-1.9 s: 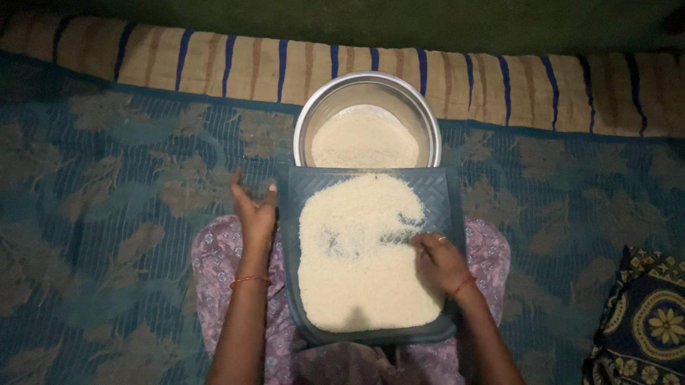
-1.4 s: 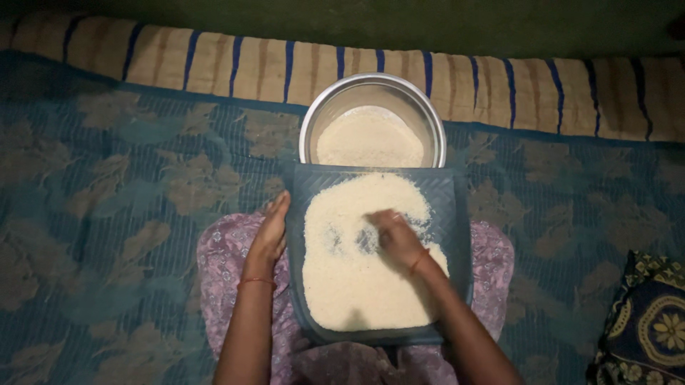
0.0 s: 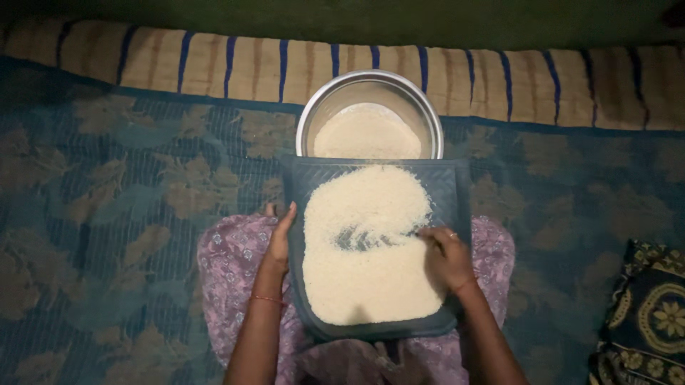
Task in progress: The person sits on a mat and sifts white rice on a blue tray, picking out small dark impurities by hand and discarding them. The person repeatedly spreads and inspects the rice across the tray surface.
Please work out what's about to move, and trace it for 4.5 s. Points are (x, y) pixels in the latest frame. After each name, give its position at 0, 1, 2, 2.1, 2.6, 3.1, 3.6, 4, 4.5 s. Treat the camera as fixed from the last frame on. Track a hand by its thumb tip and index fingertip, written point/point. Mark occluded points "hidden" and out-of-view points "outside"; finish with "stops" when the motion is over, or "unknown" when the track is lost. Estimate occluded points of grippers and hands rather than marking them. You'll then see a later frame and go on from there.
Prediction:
right hand: (435, 243)/(421, 233) (366, 264)/(349, 264) (407, 228)/(404, 222) (395, 230)/(395, 226) (372, 252)/(366, 250) (375, 252)/(370, 250) (365, 259)/(356, 260) (326, 251)/(309, 250) (386, 221)/(378, 214)

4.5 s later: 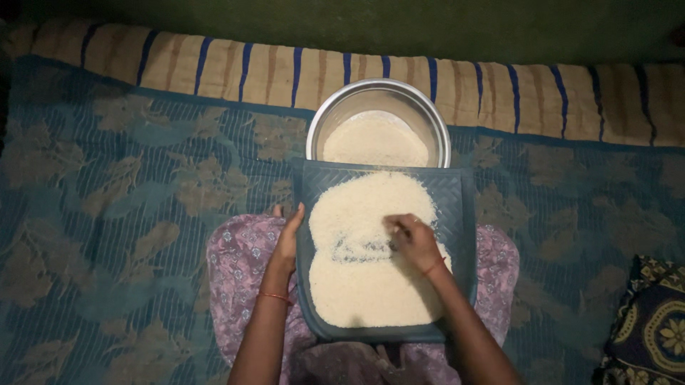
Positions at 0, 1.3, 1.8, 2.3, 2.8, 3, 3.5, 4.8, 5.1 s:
left hand: (298, 205)/(282, 202) (300, 204)/(311, 203) (300, 205)/(311, 202) (299, 208)/(282, 206) (300, 209)/(287, 204) (298, 210)/(285, 206) (301, 208)/(287, 199) (302, 207)/(278, 207) (307, 206)/(288, 204)
right hand: (394, 227)/(386, 220) (359, 236)/(342, 226) (433, 256)/(415, 254) (375, 223)/(363, 219) (447, 257)/(439, 256) (413, 258)/(409, 258) (443, 228)/(428, 219) (430, 245)/(425, 243) (412, 215)/(401, 214)

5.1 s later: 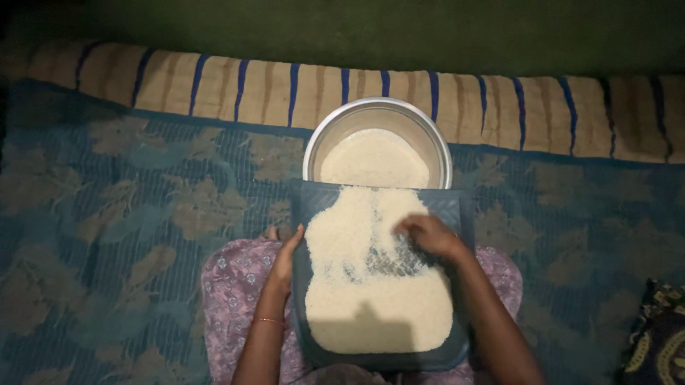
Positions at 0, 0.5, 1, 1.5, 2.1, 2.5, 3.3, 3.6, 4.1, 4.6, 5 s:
blue plastic winnowing tray: (382, 274) (379, 272) (380, 270) (380, 270) (382, 268) (385, 263) (385, 264) (379, 259) (376, 254) (376, 252) (378, 247)
pile of white rice: (375, 276) (369, 279) (368, 280) (366, 282) (364, 287) (369, 289) (373, 297) (374, 295) (376, 287) (373, 275) (376, 261)
left hand: (299, 227)/(282, 224) (292, 227)/(286, 224) (294, 229)/(278, 222) (294, 227)/(275, 226) (293, 225)/(276, 226) (295, 219)/(302, 215) (290, 219)/(282, 216) (288, 218)/(277, 215) (295, 229)/(286, 226) (290, 216)/(287, 217) (295, 208)/(294, 207)
right hand: (408, 229)/(397, 229) (439, 237)/(426, 239) (408, 253)/(394, 255) (391, 214)/(380, 211) (369, 190)/(361, 180) (326, 264)/(311, 265) (323, 212)/(313, 201) (395, 205)/(392, 191) (459, 232)/(469, 224) (457, 228)/(463, 221) (464, 221)/(472, 213)

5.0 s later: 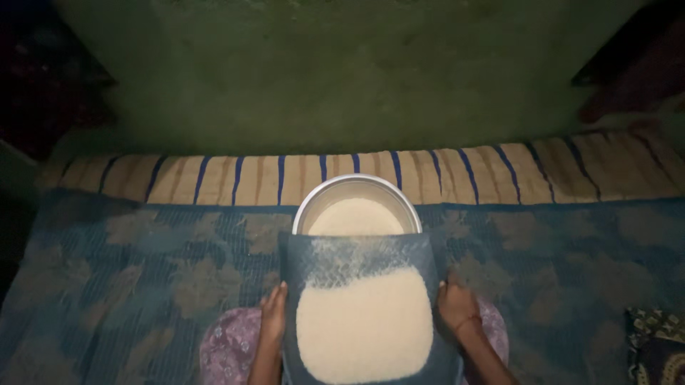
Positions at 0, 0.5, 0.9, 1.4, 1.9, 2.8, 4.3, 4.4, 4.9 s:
blue plastic winnowing tray: (366, 312) (364, 315) (363, 313) (361, 294) (369, 320) stops
pile of white rice: (365, 327) (366, 320) (363, 307) (361, 314) (367, 343) (359, 338) (362, 338) stops
left hand: (285, 280)/(285, 280) (285, 283)/(281, 286) (281, 282)/(276, 282) (276, 285)/(274, 279) (291, 302)/(284, 292) (296, 310)/(282, 285) (298, 317)/(286, 286) (299, 318)/(286, 287) (292, 318)/(285, 287)
right hand: (442, 278)/(449, 271) (441, 282)/(450, 271) (444, 274)/(450, 270) (447, 267)/(458, 258) (445, 293)/(451, 282) (366, 278)/(371, 262) (369, 290)/(366, 279) (378, 292)/(380, 285) (426, 299)/(427, 281)

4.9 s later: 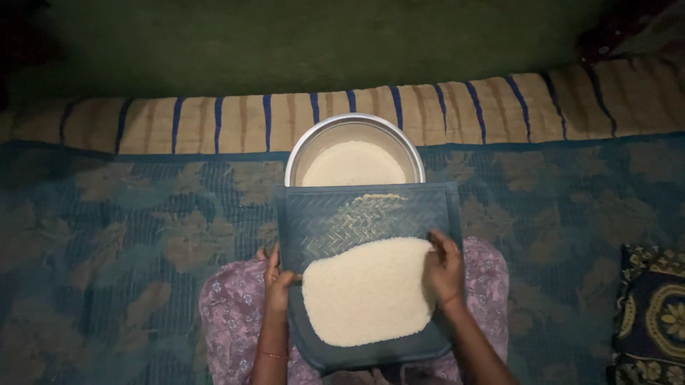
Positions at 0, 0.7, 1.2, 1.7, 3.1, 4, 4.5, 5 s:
pile of white rice: (369, 291) (367, 287) (368, 287) (367, 280) (370, 280) (367, 276) stops
right hand: (432, 251)/(433, 233) (386, 315)/(368, 307) (358, 302)/(340, 305) (393, 241)/(389, 222) (352, 290)/(349, 287) (368, 245)/(360, 227) (381, 265)/(375, 257) (321, 286)/(300, 281)

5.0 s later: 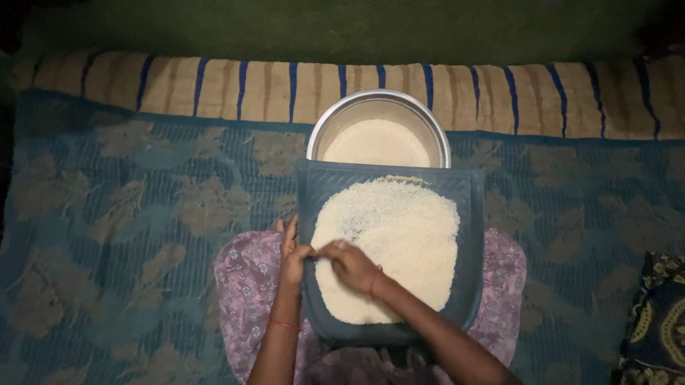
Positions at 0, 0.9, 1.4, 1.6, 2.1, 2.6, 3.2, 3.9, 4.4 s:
right hand: (336, 259)/(315, 252) (372, 284)/(356, 279) (387, 224)/(382, 207) (420, 237)/(416, 223) (375, 236)/(376, 214) (423, 239)/(419, 228) (412, 243)/(403, 230) (401, 279)/(398, 272) (434, 274)/(425, 272)

